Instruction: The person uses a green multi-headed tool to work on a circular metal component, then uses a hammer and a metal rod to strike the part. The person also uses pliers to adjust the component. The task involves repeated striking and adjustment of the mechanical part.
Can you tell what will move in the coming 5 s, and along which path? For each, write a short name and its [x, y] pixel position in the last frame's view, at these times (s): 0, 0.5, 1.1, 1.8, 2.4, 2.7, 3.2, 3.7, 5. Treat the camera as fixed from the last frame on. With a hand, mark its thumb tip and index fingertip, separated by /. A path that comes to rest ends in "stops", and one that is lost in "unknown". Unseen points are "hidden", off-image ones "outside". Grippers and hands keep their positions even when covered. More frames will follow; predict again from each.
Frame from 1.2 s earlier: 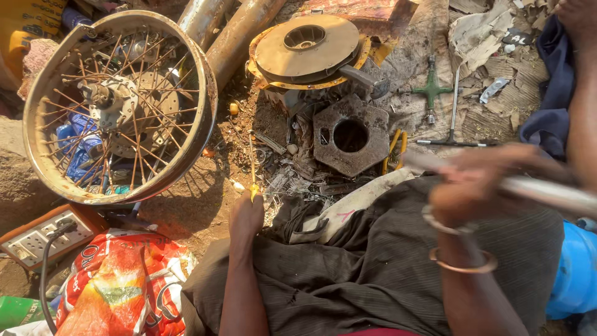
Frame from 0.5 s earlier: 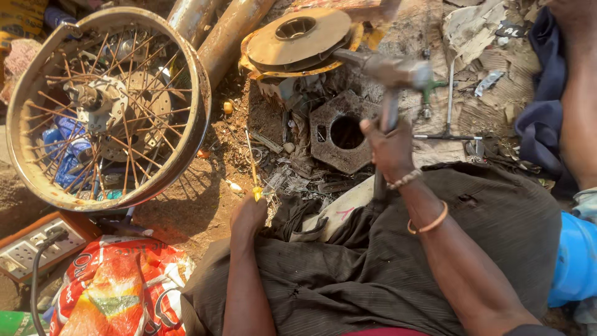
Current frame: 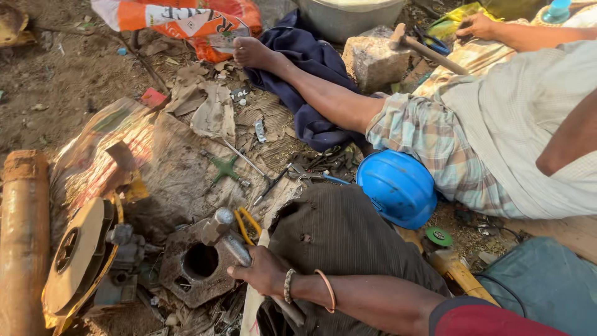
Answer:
hammer with metal handle: [238, 250] [238, 243] [179, 228] [178, 218] [206, 201] [210, 193] [199, 233] [188, 216] [247, 205]
right hand: [235, 270]/[249, 271] [229, 262]/[247, 268] [176, 241]/[193, 237] [175, 235]/[185, 232] [179, 201]/[195, 200] [217, 225]/[229, 224] [195, 255]/[209, 250] [150, 236]/[169, 231] [231, 210]/[243, 211]

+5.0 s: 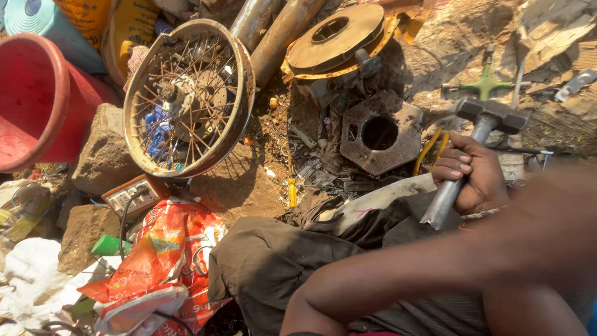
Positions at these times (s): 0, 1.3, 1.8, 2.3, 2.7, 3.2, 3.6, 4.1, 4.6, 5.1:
hammer with metal handle: [474, 145] [390, 155] [407, 78] [435, 89] [390, 126] [378, 83] [365, 35] [372, 142] hidden hidden
round impeller in yellow housing: [336, 42] [336, 83] [322, 84] stops
metal rod chisel: hidden [348, 153] [352, 145] [357, 148] [352, 145] [357, 146] [362, 147] [361, 149] [360, 151] [353, 148]
left hand: outside [355, 162]/[346, 166] [356, 147]/[353, 158] [360, 149]/[356, 159] [355, 151]/[350, 157] [361, 153]/[355, 161] [366, 154]/[362, 166] [363, 154]/[359, 167] [360, 159]/[358, 169] [353, 154]/[352, 167]
right hand: [456, 131]/[464, 145] [370, 176]/[383, 173] [384, 51]/[407, 50] [393, 59]/[411, 56] [380, 160]/[391, 159] [340, 4]/outside [365, 101]/[377, 96] [364, 175]/[377, 177] outside [474, 22]/[499, 13]

